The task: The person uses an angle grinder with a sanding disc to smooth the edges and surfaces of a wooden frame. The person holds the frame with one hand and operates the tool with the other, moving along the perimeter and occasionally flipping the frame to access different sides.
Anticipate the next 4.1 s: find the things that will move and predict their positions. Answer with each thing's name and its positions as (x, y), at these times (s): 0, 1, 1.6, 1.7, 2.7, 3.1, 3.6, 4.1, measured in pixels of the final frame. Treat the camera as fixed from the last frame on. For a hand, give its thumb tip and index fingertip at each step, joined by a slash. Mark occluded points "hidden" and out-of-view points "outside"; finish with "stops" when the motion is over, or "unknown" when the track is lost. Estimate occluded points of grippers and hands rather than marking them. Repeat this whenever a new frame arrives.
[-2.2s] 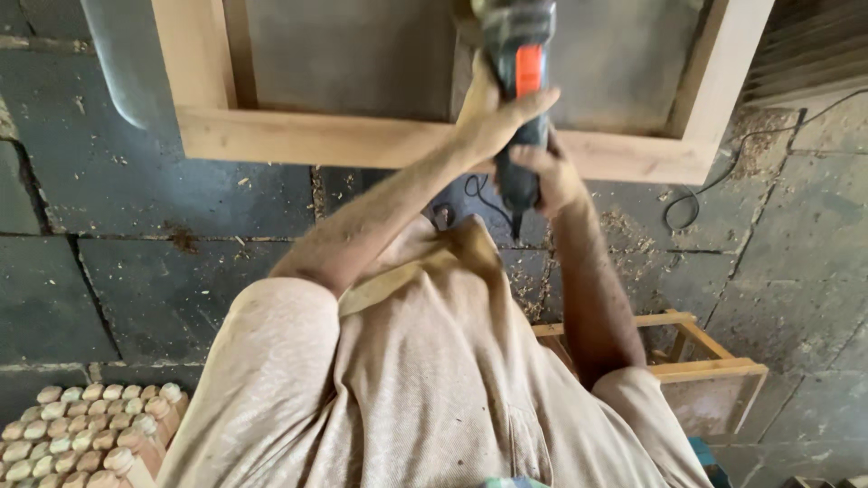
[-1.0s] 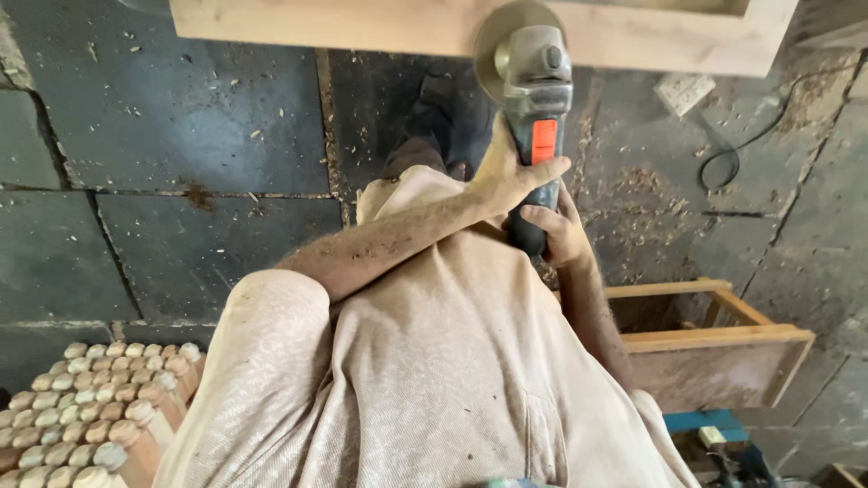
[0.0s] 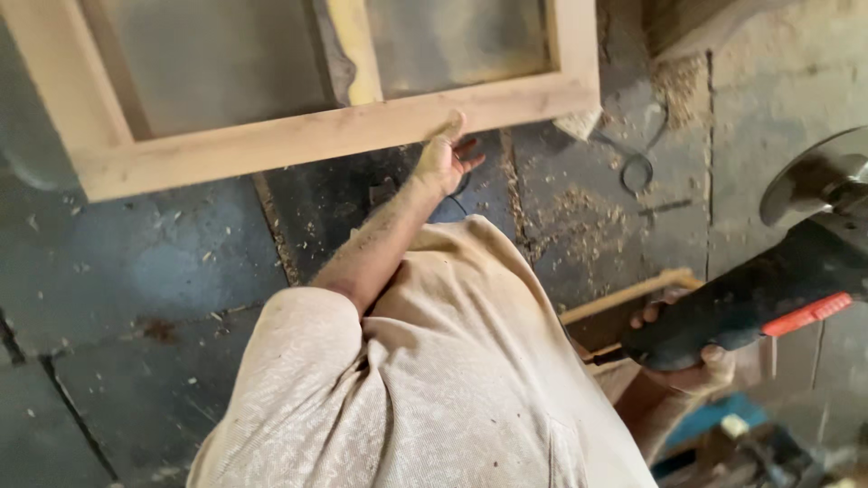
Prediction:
dark green angle grinder with red switch: (773, 287) (576, 144) (524, 133) (511, 132) (462, 126) (452, 126) (464, 146) (485, 140)
wooden frame with centre crossbar: (342, 34) (67, 182) (28, 226) (49, 208) (39, 135) (32, 132) (17, 278) outside
left hand: (454, 119)/(460, 120) (273, 318)/(283, 283) (143, 374)/(145, 337) (89, 370)/(85, 322) outside outside outside outside
right hand: (712, 353)/(675, 304) (598, 223)/(561, 199) (550, 211)/(508, 182) (538, 209)/(498, 176) (489, 199)/(457, 165) (477, 197)/(448, 169) (484, 224)/(452, 199) (490, 217)/(453, 191)

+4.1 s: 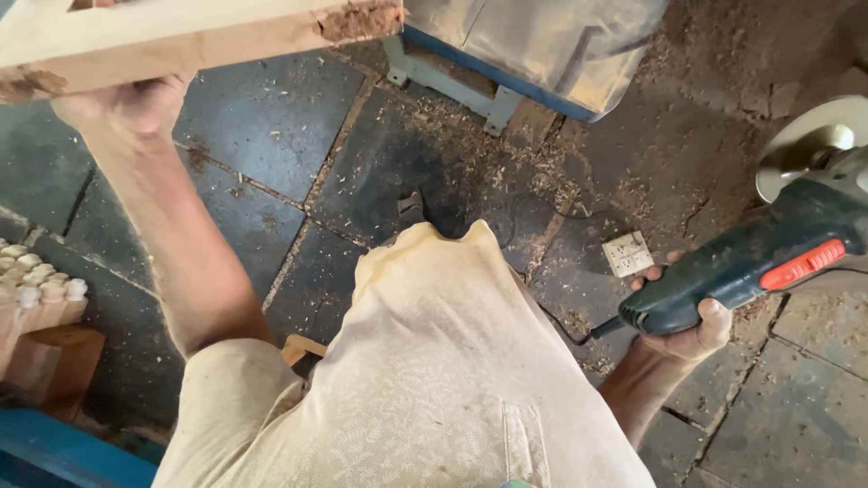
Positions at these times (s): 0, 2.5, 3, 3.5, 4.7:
dark green angle grinder with red switch: (770, 247) (783, 267) (786, 266) (771, 263) (782, 343)
wooden frame with centre crossbar: (190, 27) hidden (235, 42) (310, 34) (524, 46)
right hand: (713, 305)/(684, 262) (733, 317)/(703, 281) (735, 316)/(711, 277) (724, 318)/(704, 281) (728, 394)/(706, 353)

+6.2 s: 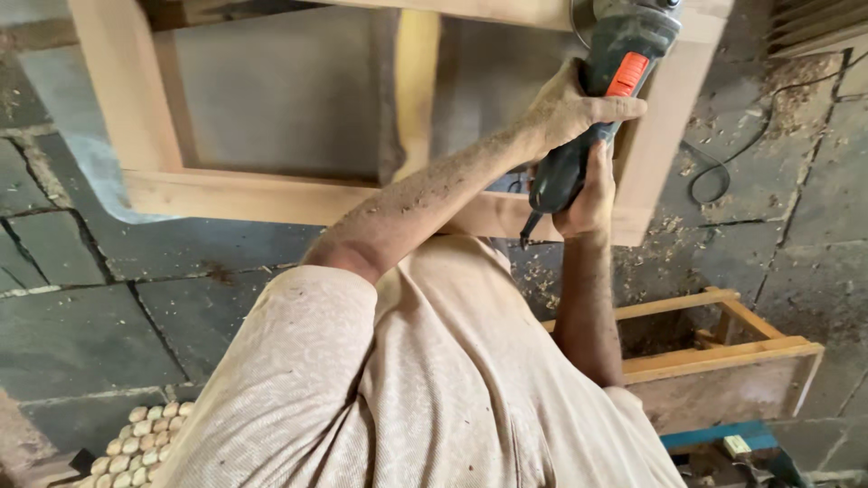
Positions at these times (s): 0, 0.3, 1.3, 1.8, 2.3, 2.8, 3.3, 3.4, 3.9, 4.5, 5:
dark green angle grinder with red switch: (613, 79) (567, 42) (188, 13) (211, 16) (402, 38) (545, 46) (302, 33) (210, 22) (282, 26) (514, 58) (300, 49)
left hand: (639, 109)/(616, 95) (595, 73)/(571, 55) (194, 23)/(206, 6) (219, 13)/outside (420, 50)/(394, 8) (566, 67)/(533, 17) (324, 51)/(303, 26) (227, 18)/(231, 8) (300, 32)/(277, 1) (539, 83)/(515, 38) (318, 67)/(315, 49)
right hand: (604, 139)/(569, 127) (568, 107)/(526, 106) (230, 80)/(239, 59) (232, 74)/(247, 52) (410, 102)/(414, 84) (542, 106)/(525, 95) (326, 105)/(334, 81) (252, 91)/(266, 59) (301, 89)/(313, 75) (508, 125)/(504, 111) (331, 128)/(339, 100)

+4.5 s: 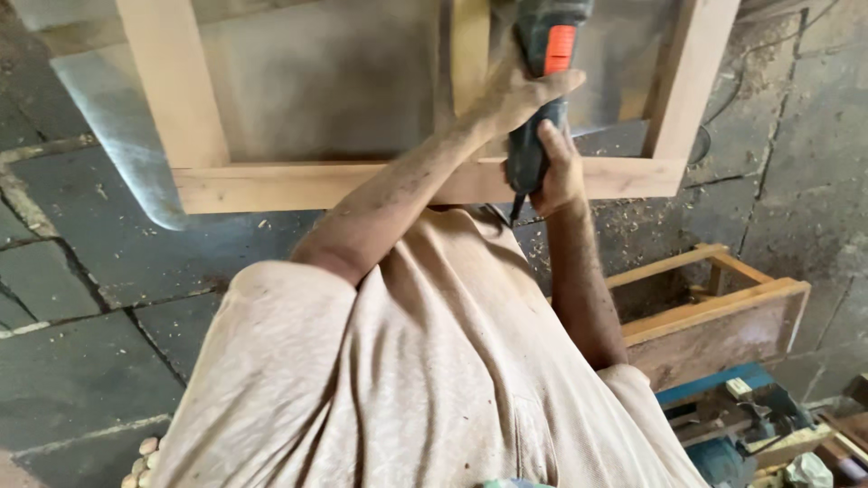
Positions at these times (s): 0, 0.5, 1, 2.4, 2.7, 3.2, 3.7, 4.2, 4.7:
dark green angle grinder with red switch: (548, 57) (331, 63) (278, 24) (641, 49) (718, 104) (677, 133) (457, 66) (227, 69) (338, 84)
wooden frame with centre crossbar: (467, 57) (467, 57) (467, 57) (467, 57) (467, 57) (499, 46) (500, 68) stops
left hand: (576, 82)/(544, 36) (356, 83)/(344, 62) (293, 19)/outside (670, 65)/(630, 20) (735, 137)/(713, 77) (411, 197)/(386, 134) (397, 178)/(363, 122) (216, 31)/(224, 19) (349, 64)/(321, 55)
right hand: (546, 126)/(537, 111) (367, 141)/(370, 111) (304, 93)/(313, 72) (631, 113)/(620, 94) (662, 171)/(655, 135) (640, 196)/(627, 162) (458, 152)/(448, 109) (259, 134)/(253, 70) (363, 142)/(370, 95)

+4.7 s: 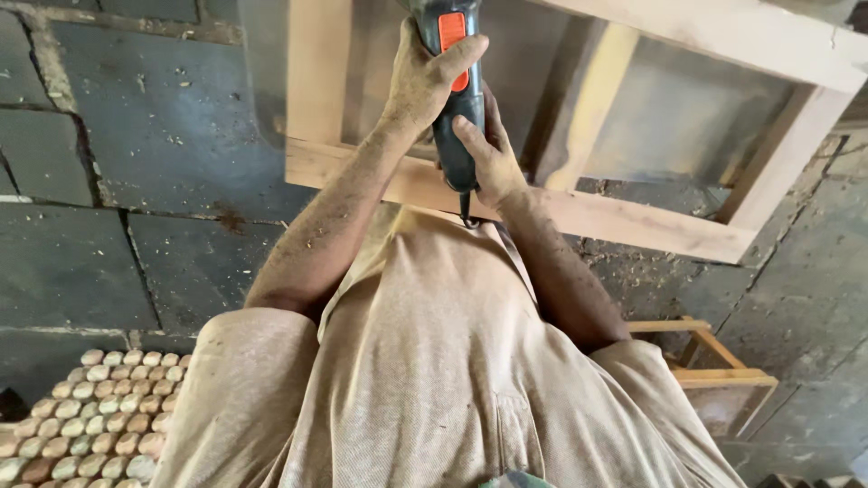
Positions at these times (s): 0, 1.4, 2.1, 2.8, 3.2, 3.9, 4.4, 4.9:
dark green angle grinder with red switch: (452, 57) (736, 106) (626, 46) outside outside (595, 26) (696, 55) (751, 65)
left hand: (477, 41)/(441, 24) (769, 114)/(728, 80) (663, 53)/(614, 21) outside outside (632, 16)/outside (740, 54)/(699, 21) (792, 70)/(748, 35)
right hand: (459, 120)/(471, 77) (708, 157)/(706, 137) (609, 111)/(594, 96) (360, 47)/(368, 5) (455, 52)/(458, 23) (594, 95)/(583, 73) (680, 119)/(668, 94) (730, 125)/(711, 106)

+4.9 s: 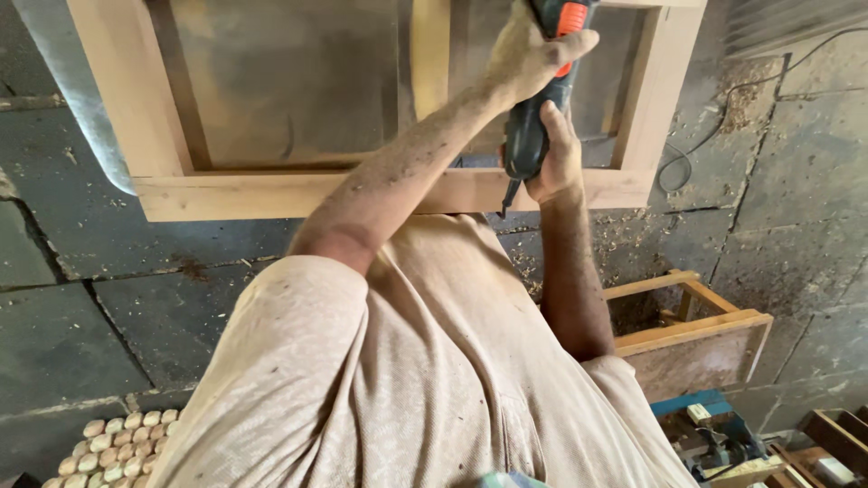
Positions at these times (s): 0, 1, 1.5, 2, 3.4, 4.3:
dark green angle grinder with red switch: (556, 38) (182, 63) (362, 68) (582, 77) (314, 10) (558, 30)
left hand: (591, 36)/(553, 6) (172, 22)/(182, 26) (379, 52)/(345, 31) (617, 80)/(583, 35) outside (594, 16)/outside
right hand: (549, 104)/(537, 85) (218, 117)/(233, 71) (388, 138)/(392, 101) (575, 147)/(568, 123) (357, 86)/(362, 52) (565, 103)/(557, 76)

